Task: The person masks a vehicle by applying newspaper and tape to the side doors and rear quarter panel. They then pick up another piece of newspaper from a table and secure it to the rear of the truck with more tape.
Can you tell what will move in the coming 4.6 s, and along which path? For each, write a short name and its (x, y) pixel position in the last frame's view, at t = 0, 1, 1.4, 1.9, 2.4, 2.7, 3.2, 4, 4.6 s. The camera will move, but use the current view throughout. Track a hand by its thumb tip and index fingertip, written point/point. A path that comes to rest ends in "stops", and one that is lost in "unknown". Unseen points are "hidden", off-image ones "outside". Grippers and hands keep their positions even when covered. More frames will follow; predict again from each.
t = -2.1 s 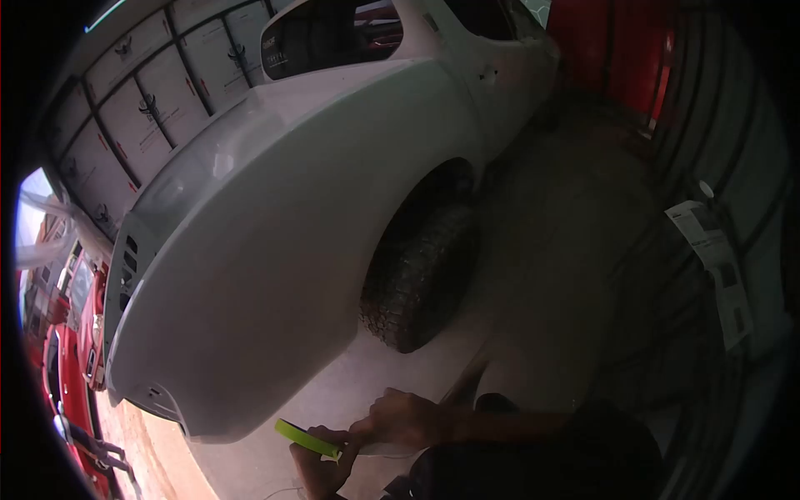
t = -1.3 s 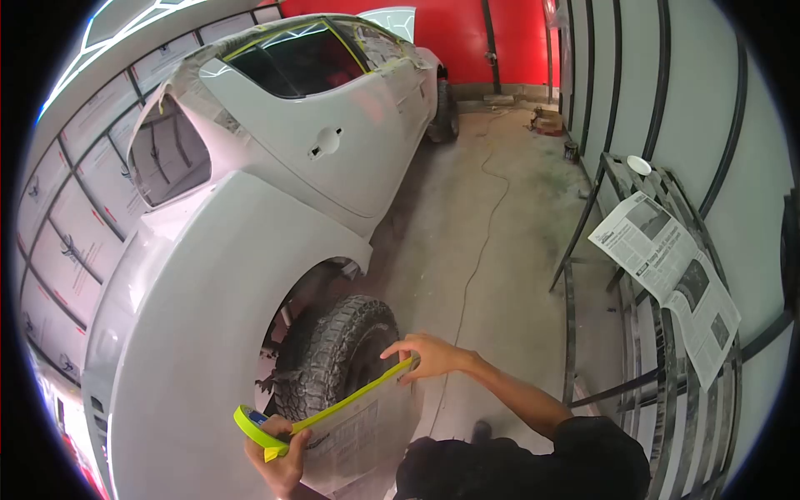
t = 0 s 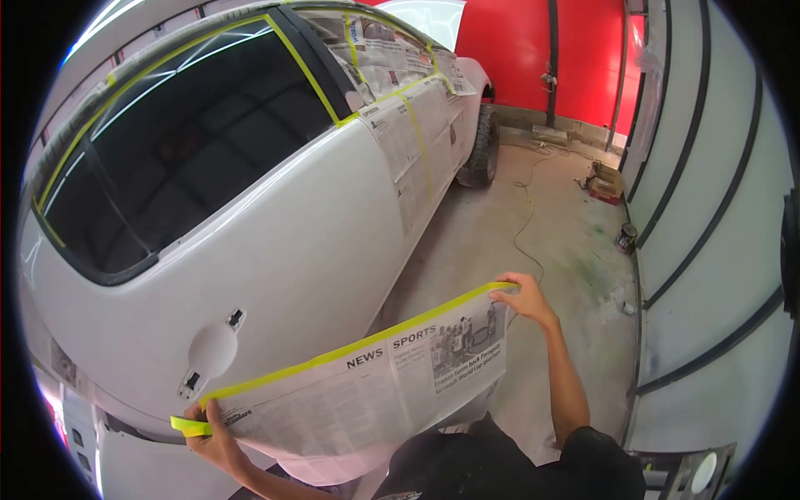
yellow-green masking tape roll: (191, 426) (227, 327) (259, 367) (299, 261) (194, 307) (144, 260) (79, 167) (193, 286) (181, 285)
tape-edged NEWS SPORTS newspaper sheet: (369, 397) (329, 295) (342, 310) (361, 251) (336, 304) (323, 281) (343, 153) (346, 165) (342, 167)
left hand: (206, 401)/(203, 403) (249, 320)/(237, 332) (275, 357)/(272, 368) (302, 258)/(294, 265) (209, 304)/(194, 307) (106, 218)/(89, 227) (99, 174)/(76, 177) (194, 267)/(188, 281) (183, 267)/(179, 283)
right hand: (491, 295)/(494, 285) (370, 113)/(364, 107) (368, 116)/(364, 112) (368, 120)/(362, 116) (376, 122)/(369, 117) (390, 124)/(379, 126) (387, 125)/(383, 129) (373, 111)/(371, 112) (369, 116)/(366, 114)

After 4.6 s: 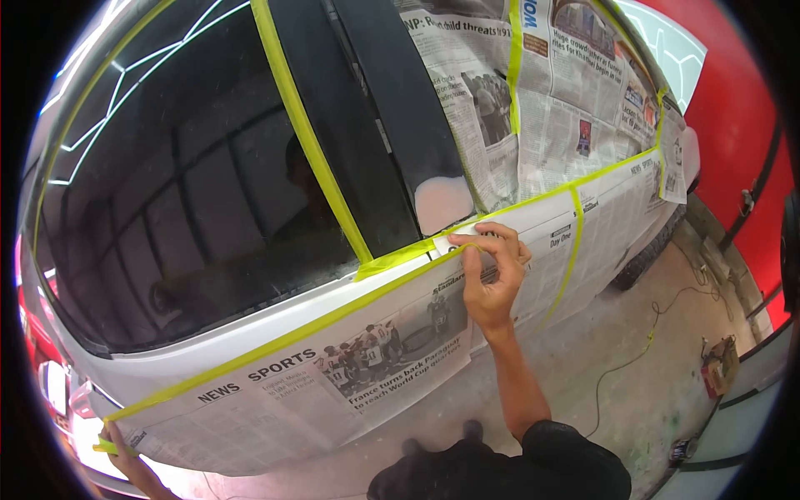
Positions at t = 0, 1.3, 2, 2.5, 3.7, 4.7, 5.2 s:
yellow-green masking tape roll: (106, 445) (98, 447) (106, 429) (100, 434) (100, 415) (99, 409) hidden
tape-edged NEWS SPORTS newspaper sheet: (298, 394) (294, 390) (308, 373) (300, 381) (311, 364) stops
left hand: (107, 424)/(111, 418) (98, 417)/(100, 411) (110, 408)/(116, 405) (101, 409)/(105, 403) (109, 398)/(105, 395) (116, 402)/(114, 399) (119, 400)/(116, 399)

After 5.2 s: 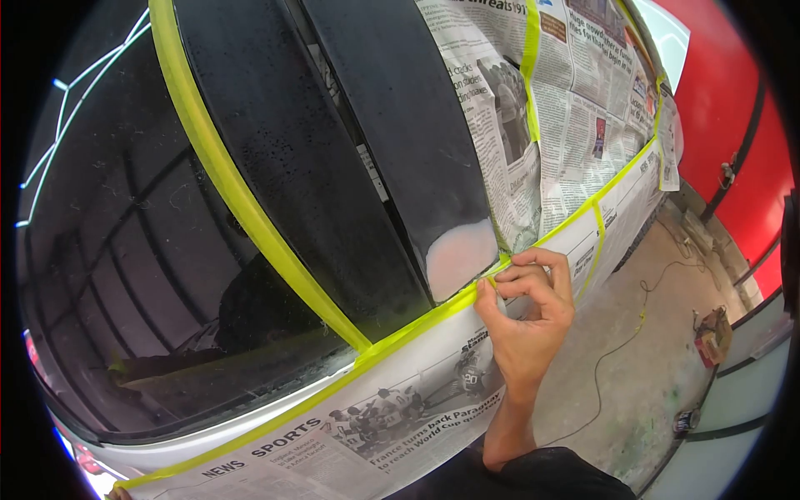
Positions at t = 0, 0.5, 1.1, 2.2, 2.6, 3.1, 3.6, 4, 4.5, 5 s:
yellow-green masking tape roll: hidden hidden hidden outside (130, 490) (127, 490) (121, 493) (123, 489) (125, 481) (133, 482)
tape-edged NEWS SPORTS newspaper sheet: (319, 455) (321, 455) (330, 459) (325, 454) (322, 452) (313, 453) (310, 455) (313, 454) (283, 456) (261, 472)
left hand: (125, 492)/(121, 487) (127, 493)/(122, 488) outside (130, 483)/(133, 483) (134, 470)/(139, 473) (130, 471)/(137, 475) (122, 472)/(125, 471) (125, 469)/(129, 468) (132, 464)/(134, 463) (140, 465)/(140, 463)
right hand: (482, 289)/(498, 296) (491, 280)/(517, 271) (498, 273)/(510, 265) (449, 302)/(510, 268) (433, 312)/(499, 281) (400, 350)/(405, 342) (389, 373)/(379, 353) (395, 384)/(392, 351) (329, 433)/(313, 402) (317, 436)/(305, 399)

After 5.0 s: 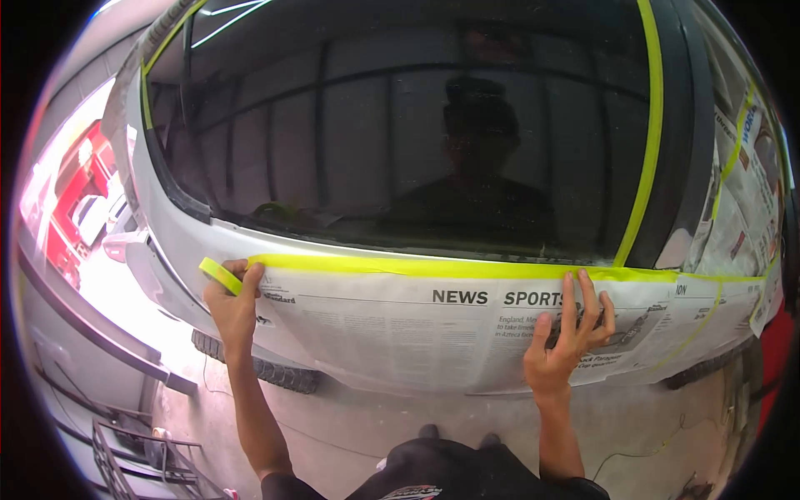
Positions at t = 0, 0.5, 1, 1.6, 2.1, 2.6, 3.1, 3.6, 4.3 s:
yellow-green masking tape roll: (221, 276) (219, 265) (218, 259) (218, 253) (221, 248) (211, 251) (218, 271) (367, 288) (437, 288)
tape-edged NEWS SPORTS newspaper sheet: (469, 327) (469, 324) (453, 317) (454, 317) (454, 318) (454, 315) (461, 324) (462, 327) (467, 326)
left hand: (257, 265)/(252, 264) (259, 251)/(252, 255) (260, 247)/(254, 249) (260, 244)/(254, 246) (262, 241)/(253, 238) (259, 242)/(251, 245) (259, 251)/(250, 243) (407, 285)/(407, 261) (469, 302)/(483, 265)
right hand: (547, 315)/(565, 280) (541, 313)/(565, 277) (514, 317)/(533, 280) (512, 316)/(533, 278) (517, 315)/(535, 276) (521, 314)/(534, 276) (511, 315)/(531, 280) stops

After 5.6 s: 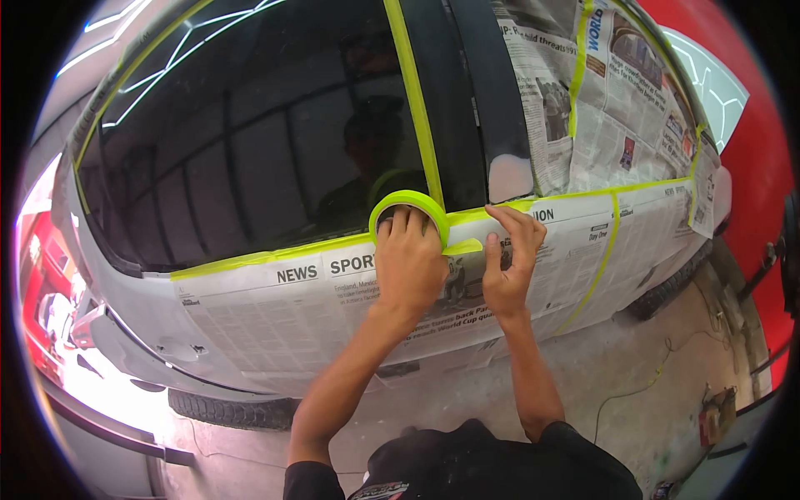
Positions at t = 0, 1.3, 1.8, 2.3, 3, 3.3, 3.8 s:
yellow-green masking tape roll: (409, 222) (254, 251) (218, 258) (131, 289) (172, 291) (266, 307) (311, 362)
left hand: (435, 241)/(437, 214) (279, 270)/(285, 251) (237, 271)/(240, 263) (145, 284)/(144, 272) (190, 298)/(180, 267) (282, 303)/(284, 275) (333, 358)/(338, 347)
right hand: (491, 236)/(487, 213) (488, 231)/(483, 215) (490, 233)/(484, 214) (490, 234)/(484, 214) (497, 239)/(490, 216) (401, 298)/(399, 257) (473, 378)/(469, 360)

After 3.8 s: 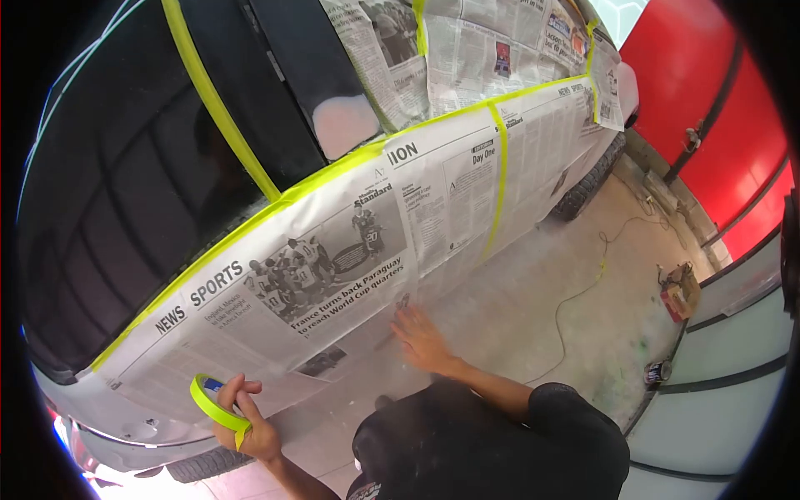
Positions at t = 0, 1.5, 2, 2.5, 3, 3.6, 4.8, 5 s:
yellow-green masking tape roll: (220, 404) (463, 437) (505, 339) (506, 307) (470, 338) (455, 336) (483, 316) (473, 301)
left hand: (239, 390)/(237, 378) (474, 445)/(472, 440) (508, 332)/(494, 331) (509, 300)/(488, 302) (473, 336)/(454, 339) (457, 333)/(442, 335) (488, 317)/(469, 321) (483, 306)/(459, 310)
right hand: (404, 342)/(391, 326) (471, 436)/(471, 429) (512, 307)/(507, 304) (486, 251)/(475, 242) (392, 140)/(389, 124) (386, 132)/(384, 126) (457, 245)/(451, 247) (449, 231)/(447, 228)

